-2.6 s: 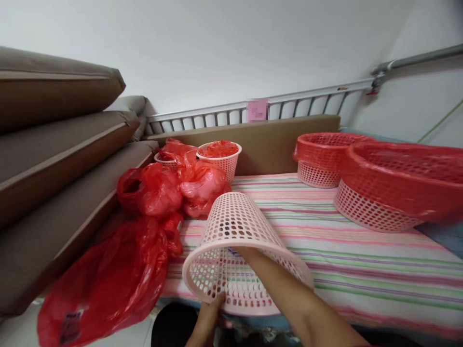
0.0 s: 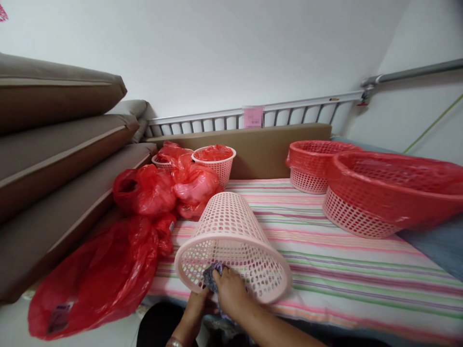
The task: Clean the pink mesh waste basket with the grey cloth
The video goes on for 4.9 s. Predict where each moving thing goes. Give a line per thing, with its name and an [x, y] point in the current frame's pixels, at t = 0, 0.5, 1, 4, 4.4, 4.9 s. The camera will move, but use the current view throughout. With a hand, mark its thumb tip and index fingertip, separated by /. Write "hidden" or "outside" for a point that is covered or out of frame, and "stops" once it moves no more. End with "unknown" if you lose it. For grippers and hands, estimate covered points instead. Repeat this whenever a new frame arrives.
grey patterned cloth: [214, 278] [215, 255] [212, 252] [219, 241] [211, 273] [213, 239]
left hand: [216, 280]/[211, 274] [198, 274]/[196, 269] [200, 274]/[199, 271] [204, 270]/[202, 268] stops
right hand: [223, 290]/[216, 277] [220, 254]/[215, 247] [217, 257]/[213, 249] [217, 227]/[215, 219] [222, 283]/[214, 274] [217, 240]/[216, 233]

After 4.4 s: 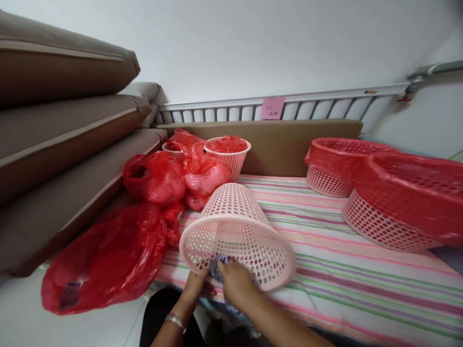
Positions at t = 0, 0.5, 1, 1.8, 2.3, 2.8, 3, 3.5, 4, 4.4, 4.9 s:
pink mesh waste basket: [235, 236] [235, 236] [235, 238] [229, 235] [231, 237] [251, 237] stops
grey patterned cloth: [219, 267] [222, 232] [222, 234] [217, 259] [229, 245] [238, 233] [233, 258] [235, 235] [240, 232] [234, 245] [232, 261]
left hand: [213, 263]/[209, 260] [212, 263]/[210, 260] [211, 264]/[209, 260] [197, 254]/[194, 249] [200, 259]/[201, 253] [224, 263]/[223, 257] [223, 264]/[222, 258] stops
right hand: [230, 278]/[222, 268] [226, 234]/[224, 226] [223, 228]/[222, 219] [225, 269]/[219, 256] unknown

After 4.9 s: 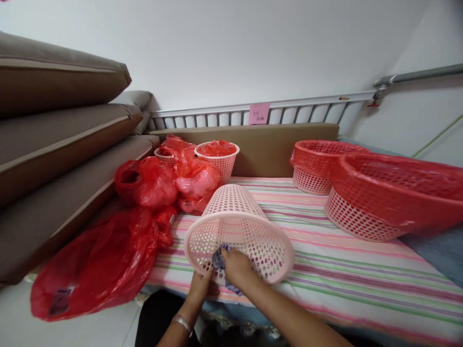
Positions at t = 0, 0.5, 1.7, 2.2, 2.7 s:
pink mesh waste basket: [237, 236] [238, 238] [226, 235] stops
grey patterned cloth: [221, 259] [227, 232] [217, 246] [222, 232] [209, 270]
left hand: [216, 263]/[213, 260] [215, 264]/[214, 267] [198, 256]/[199, 253] [199, 256]/[199, 253] [199, 257]/[200, 257]
right hand: [230, 262]/[224, 254] [224, 216]/[222, 210] [223, 247]/[220, 240] [218, 215]/[218, 208] [220, 278]/[212, 267]

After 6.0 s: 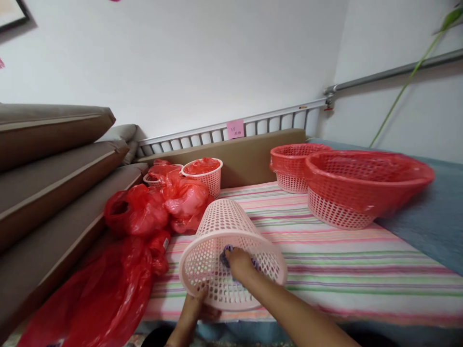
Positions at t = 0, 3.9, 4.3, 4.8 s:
pink mesh waste basket: [231, 254] [225, 256] [222, 254] [218, 258]
grey patterned cloth: [228, 258] [217, 251] [206, 268] [209, 284]
left hand: [209, 282]/[207, 281] [210, 290]/[212, 294] [211, 289]/[210, 289] [191, 283]/[192, 281]
right hand: [233, 260]/[229, 255] [211, 234]/[211, 229] [212, 272]/[207, 268] [219, 290]/[211, 287]

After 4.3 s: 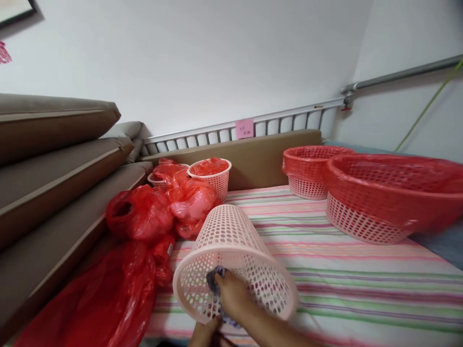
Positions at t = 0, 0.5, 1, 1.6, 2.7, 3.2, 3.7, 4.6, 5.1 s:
grey patterned cloth: [215, 281] [219, 301] [225, 288] [229, 264] [232, 262] [233, 277] [233, 297] [221, 273] [214, 273]
left hand: [221, 308]/[219, 305] [200, 301]/[199, 295] [220, 300]/[216, 294] [218, 298]/[219, 303] [216, 294]/[219, 303] unknown
right hand: [222, 287]/[216, 281] [231, 310]/[221, 304] [236, 291]/[229, 284] [222, 244]/[221, 238] [232, 246]/[230, 237] unknown

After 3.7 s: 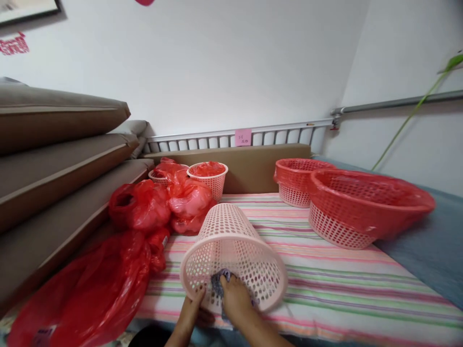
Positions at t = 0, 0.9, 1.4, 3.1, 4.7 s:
pink mesh waste basket: hidden [225, 262] [222, 262] [230, 254] [225, 256]
grey patterned cloth: [220, 283] [211, 263] [205, 263] [216, 272] hidden
right hand: [230, 289]/[223, 282] [213, 243]/[211, 237] [208, 254]/[205, 249] [222, 271]/[218, 269] unknown

